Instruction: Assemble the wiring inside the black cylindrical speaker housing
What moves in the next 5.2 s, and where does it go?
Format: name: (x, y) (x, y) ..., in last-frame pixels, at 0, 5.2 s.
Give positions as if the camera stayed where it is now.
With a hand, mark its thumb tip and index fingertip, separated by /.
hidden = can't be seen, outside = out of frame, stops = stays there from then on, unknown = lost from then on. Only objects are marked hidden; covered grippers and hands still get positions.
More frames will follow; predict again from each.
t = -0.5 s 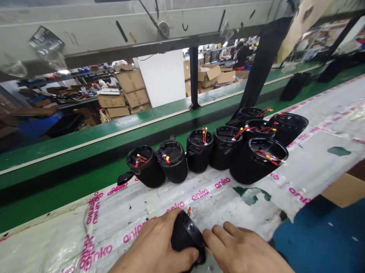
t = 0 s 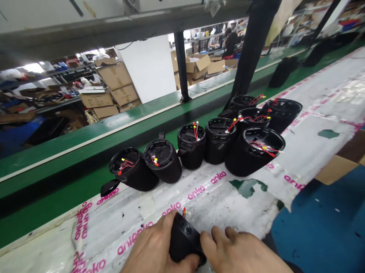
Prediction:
black cylindrical speaker housing: (186, 240) (160, 251)
left hand: (185, 254)/(181, 223) outside/(165, 205)
right hand: (224, 248)/(211, 252) (201, 246)/(198, 252)

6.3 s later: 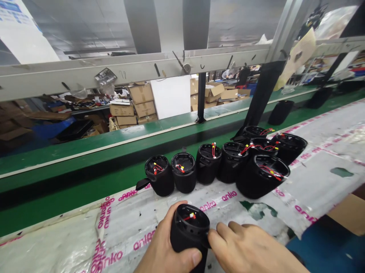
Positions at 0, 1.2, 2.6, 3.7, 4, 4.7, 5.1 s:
black cylindrical speaker housing: (190, 235) (187, 233) (191, 232) (178, 238) stops
yellow and black utility knife: (217, 249) hidden (214, 255) (209, 231) (208, 249) (204, 251) (203, 250)
left hand: (199, 255)/(187, 205) (190, 254)/(184, 203) (198, 249)/(181, 200) (175, 262)/(176, 201) (177, 254)/(174, 202) (183, 256)/(177, 204) (183, 252)/(175, 203)

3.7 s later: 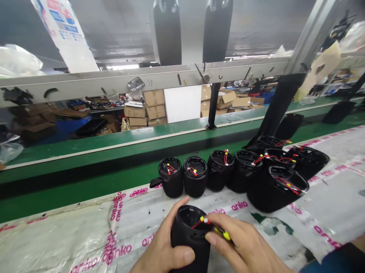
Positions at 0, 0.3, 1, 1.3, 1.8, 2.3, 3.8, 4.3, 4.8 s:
black cylindrical speaker housing: (190, 237) (188, 237) (189, 237) (189, 236) (189, 235) (189, 235) (191, 234) (178, 234) (179, 230)
yellow and black utility knife: (223, 233) (220, 252) (216, 254) (215, 252) (215, 250) (214, 254) (244, 260) (219, 259) (207, 251)
left hand: (190, 257)/(187, 201) (191, 250)/(186, 202) (197, 253)/(189, 204) (196, 249)/(186, 203) (197, 247)/(186, 202) (197, 252)/(184, 203) (194, 252)/(186, 204) (185, 242)/(179, 209) (191, 240)/(174, 202)
right hand: (220, 237)/(212, 228) (221, 246)/(212, 248) (230, 248)/(218, 253) (228, 244)/(216, 249) (217, 241)/(214, 249) (219, 247)/(215, 254) (230, 245)/(220, 254) (211, 246)/(212, 254) (206, 240)/(204, 249)

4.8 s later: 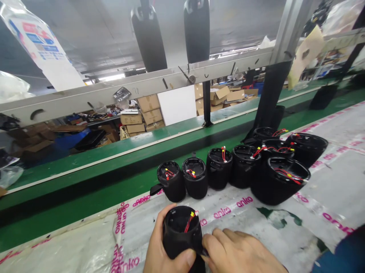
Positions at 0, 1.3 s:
yellow and black utility knife: (214, 256) (249, 239)
left hand: (195, 247)/(177, 208) (203, 247)/(185, 205)
right hand: (212, 244)/(211, 254) (219, 245)/(218, 244)

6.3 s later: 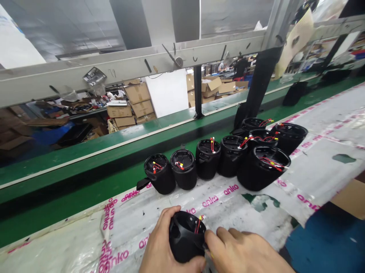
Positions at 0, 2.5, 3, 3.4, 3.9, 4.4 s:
black cylindrical speaker housing: (187, 237) (183, 239) (179, 238) (176, 238) stops
yellow and black utility knife: (212, 253) hidden hidden (209, 253) (202, 248) (203, 249)
left hand: (189, 254)/(182, 210) (190, 249)/(174, 211) unknown

